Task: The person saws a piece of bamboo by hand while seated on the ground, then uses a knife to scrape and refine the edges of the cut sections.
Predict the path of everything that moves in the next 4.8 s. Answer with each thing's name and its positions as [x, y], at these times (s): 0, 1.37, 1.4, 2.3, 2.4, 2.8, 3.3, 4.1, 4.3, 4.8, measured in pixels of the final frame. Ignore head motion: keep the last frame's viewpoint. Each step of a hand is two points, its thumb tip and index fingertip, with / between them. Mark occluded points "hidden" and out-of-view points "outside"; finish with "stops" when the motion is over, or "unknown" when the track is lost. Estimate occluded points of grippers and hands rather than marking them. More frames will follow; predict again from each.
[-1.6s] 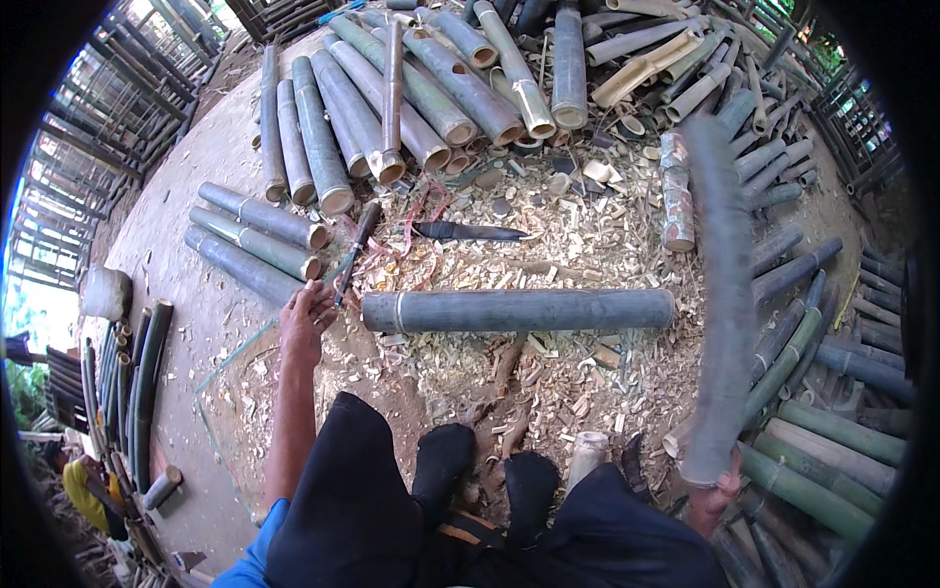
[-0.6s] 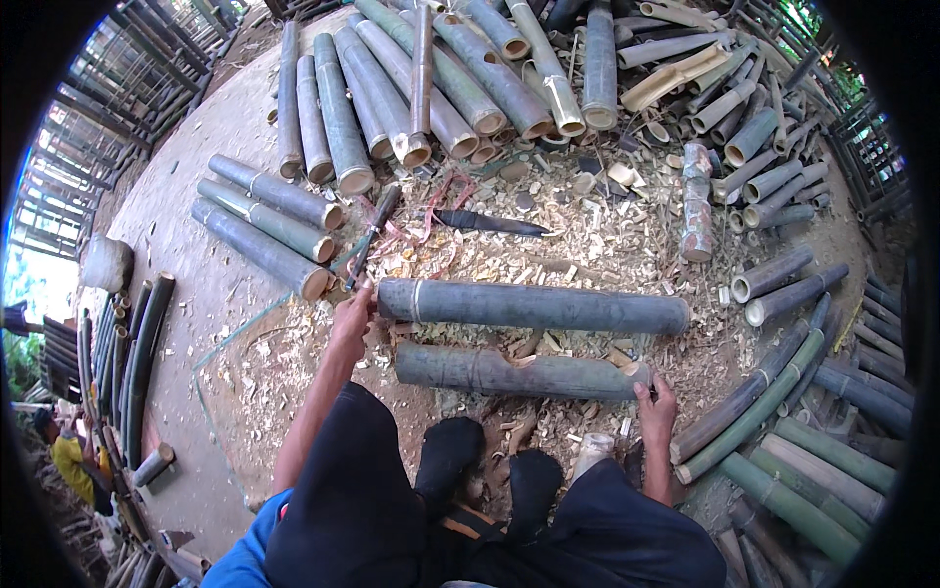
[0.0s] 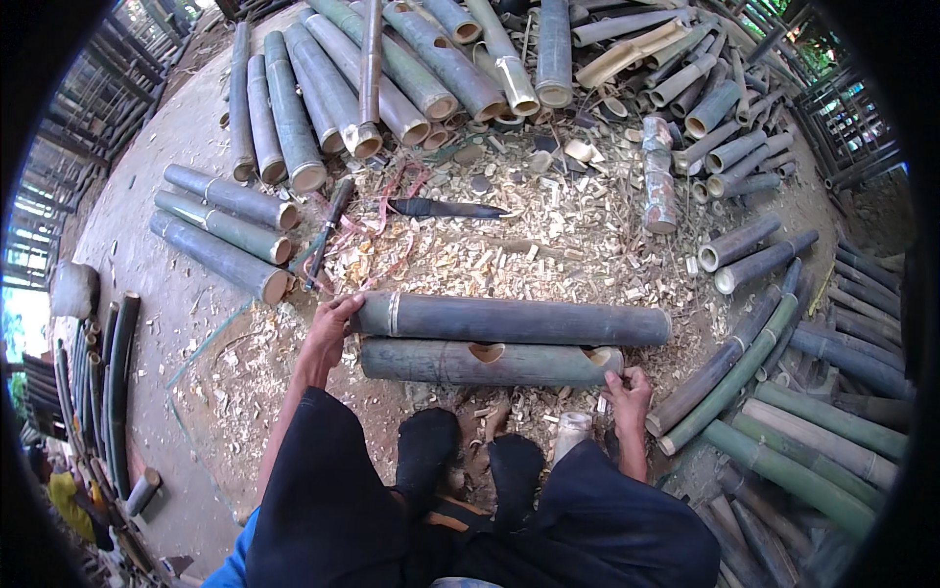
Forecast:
short knife with black-wrapped wooden handle: [620, 448] [620, 448] [620, 448] [620, 448] [620, 448] [620, 448] [617, 447] [563, 387] [533, 379] [526, 365]
left hand: [360, 294]/[367, 298] [351, 282]/[359, 292] [355, 283]/[362, 291] [364, 335]/[364, 318] [367, 347]/[360, 323] [377, 352]/[341, 324] [378, 354]/[344, 323] [384, 354]/[344, 316] [429, 372]/[394, 289] [450, 371]/[460, 282]
right hand: [609, 372]/[617, 376] [599, 375]/[610, 378] [600, 375]/[611, 378] [610, 373]/[616, 377] [610, 374]/[616, 377] [614, 358]/[620, 359] [610, 466]/[628, 459] [560, 390]/[556, 376] [529, 390]/[528, 377] [519, 377]/[523, 372]

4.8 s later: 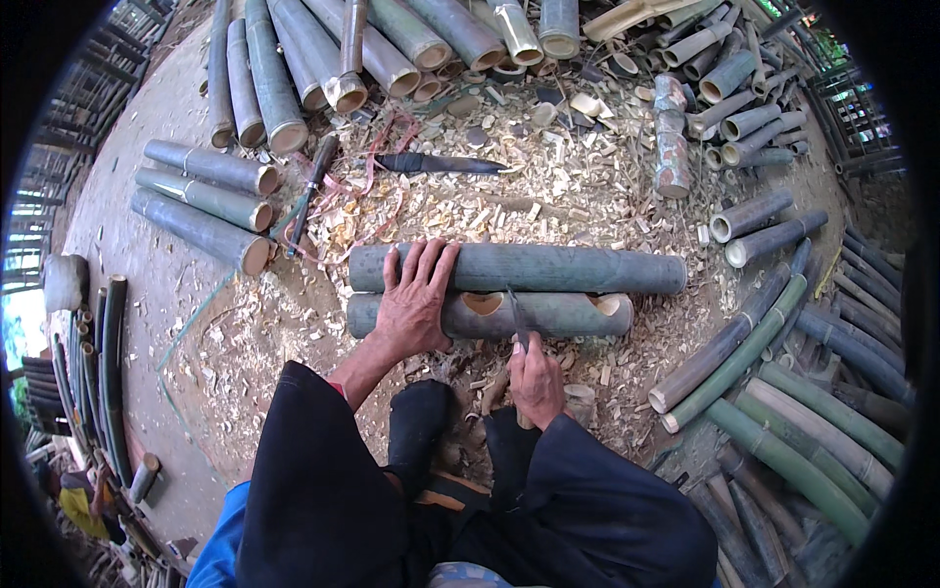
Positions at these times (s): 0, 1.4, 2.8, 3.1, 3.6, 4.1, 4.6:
bamboo tube with two notches: [489, 315] [485, 315] [521, 314] stops
long gray-green bamboo tube: [519, 268] [512, 269] [543, 269] [544, 265] [538, 266] stops
short knife with black-wrapped wooden handle: [523, 338] [480, 335] [625, 331] [625, 327] [596, 330] stops
left hand: [442, 340]/[451, 244] [427, 341]/[436, 249] [485, 344]/[517, 248] stops
right hand: [515, 347]/[520, 341] [476, 344]/[485, 340] [608, 339]/[616, 336] [610, 339]/[616, 336] [584, 347]/[593, 339] [584, 340]/[592, 337] [584, 338]/[593, 335]

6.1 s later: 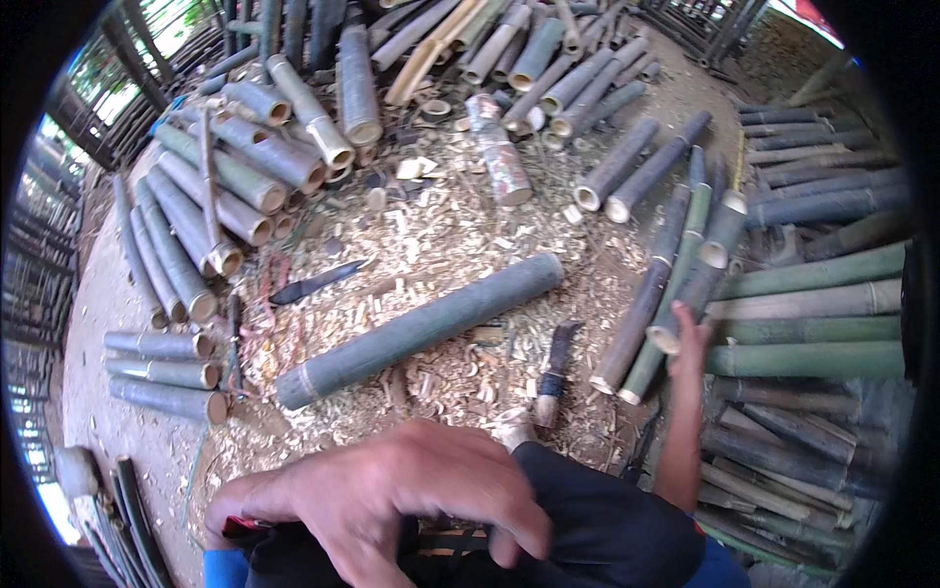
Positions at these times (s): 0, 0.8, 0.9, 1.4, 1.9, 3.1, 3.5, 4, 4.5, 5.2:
long gray-green bamboo tube: [421, 328] [409, 336] [428, 349] [364, 382] [326, 390] [341, 368] [337, 387] [310, 413] [306, 417] [313, 421]
short mottled wooden log: [498, 150] [498, 150] [498, 150] [494, 151] [427, 362] [415, 383] stops
long machete with dark handle: [640, 448] [640, 448] [640, 448] [640, 448] [640, 448] [640, 448] [596, 430] [527, 399] [449, 361] [431, 354]
left hand: outside/[539, 541] [418, 381]/[402, 326] [427, 389]/[411, 340] [361, 437]/[342, 391] [291, 438]/[268, 399] [335, 397]/[329, 351] [338, 408]/[338, 370] [328, 428]/[323, 381] [351, 430]/[337, 392] [353, 439]/[344, 400]
right hand: [670, 305]/[681, 303] [554, 205]/[574, 187] [529, 192]/[551, 178] [537, 172]/[523, 181] [442, 436]/[449, 397] [559, 518]/[556, 508] [599, 523]/[606, 510] [618, 466]/[631, 443] [479, 403]/[485, 370] [455, 400]/[459, 369]

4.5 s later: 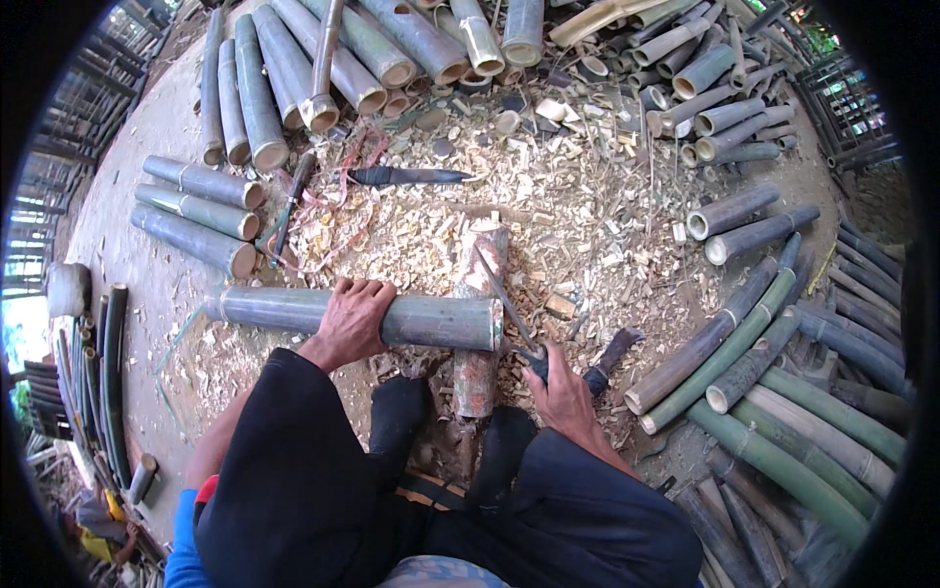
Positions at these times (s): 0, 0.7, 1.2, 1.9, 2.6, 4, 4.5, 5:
long machete with dark handle: [514, 316] [506, 302] [519, 315] [533, 314] [511, 299] [523, 311] [514, 306] [499, 290]
right hand: [533, 373]/[552, 344] [522, 362]/[540, 334] [521, 359]/[540, 342] [534, 368]/[551, 354] [515, 369]/[540, 349] [530, 360]/[547, 342] [524, 360]/[543, 345] [511, 364]/[533, 340]

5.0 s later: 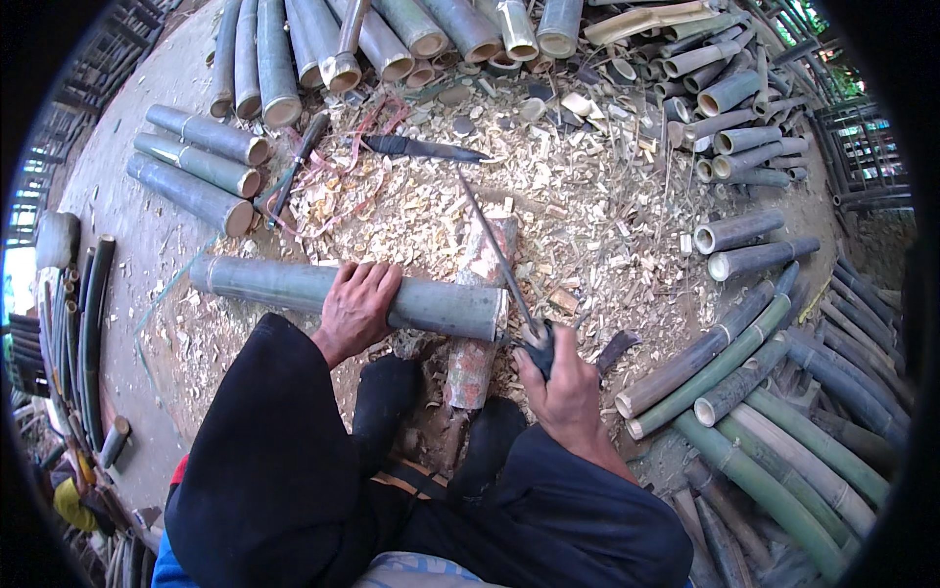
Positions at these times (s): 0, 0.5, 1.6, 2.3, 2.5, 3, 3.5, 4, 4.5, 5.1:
long machete with dark handle: [508, 275] [517, 290] [505, 283] [512, 289] [521, 284] [527, 293] [516, 286] [503, 270] [529, 286] [521, 284]
left hand: [392, 320]/[395, 274] [395, 313]/[399, 271] [362, 316]/[375, 275] [365, 314]/[377, 274] [366, 313]/[378, 272] [380, 310]/[388, 267] [372, 314]/[379, 268] [362, 316]/[368, 267] [376, 313]/[383, 263] [376, 323]/[386, 260]

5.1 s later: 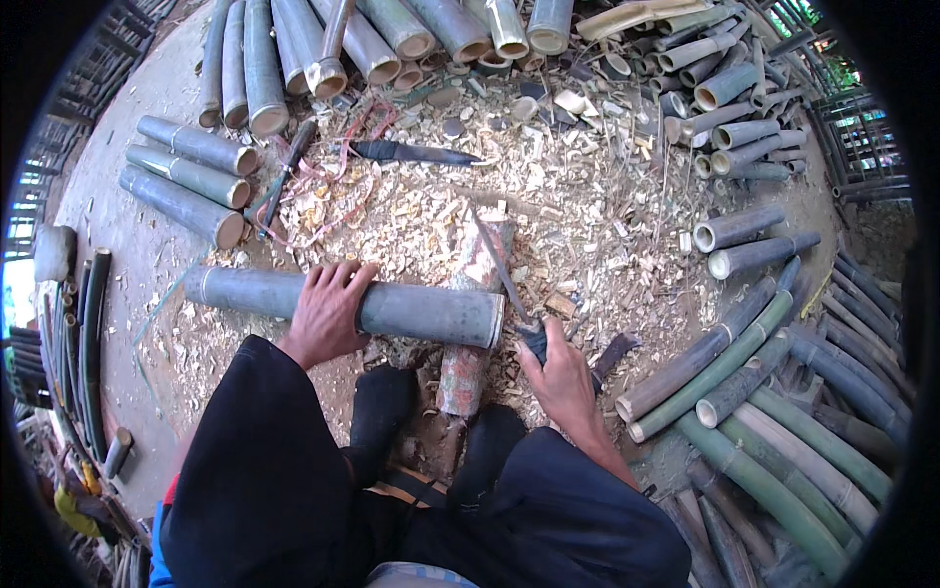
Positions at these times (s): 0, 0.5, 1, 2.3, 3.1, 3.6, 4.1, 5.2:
long machete with dark handle: [510, 288] [489, 275] [521, 303] [518, 292] [518, 304] [504, 290] [501, 271] [514, 292]
left hand: [365, 332]/[371, 268] [343, 334]/[349, 291] [368, 329]/[377, 286] [370, 331]/[376, 282] [368, 322]/[373, 278] [363, 326]/[367, 281] [354, 325]/[356, 282] [372, 321]/[369, 269]
right hand: [520, 348]/[541, 332] [500, 360]/[530, 339] [523, 347]/[547, 331] [529, 345]/[551, 329] [516, 349]/[537, 332] [511, 350]/[530, 333] [503, 355]/[529, 331] [522, 347]/[541, 333]

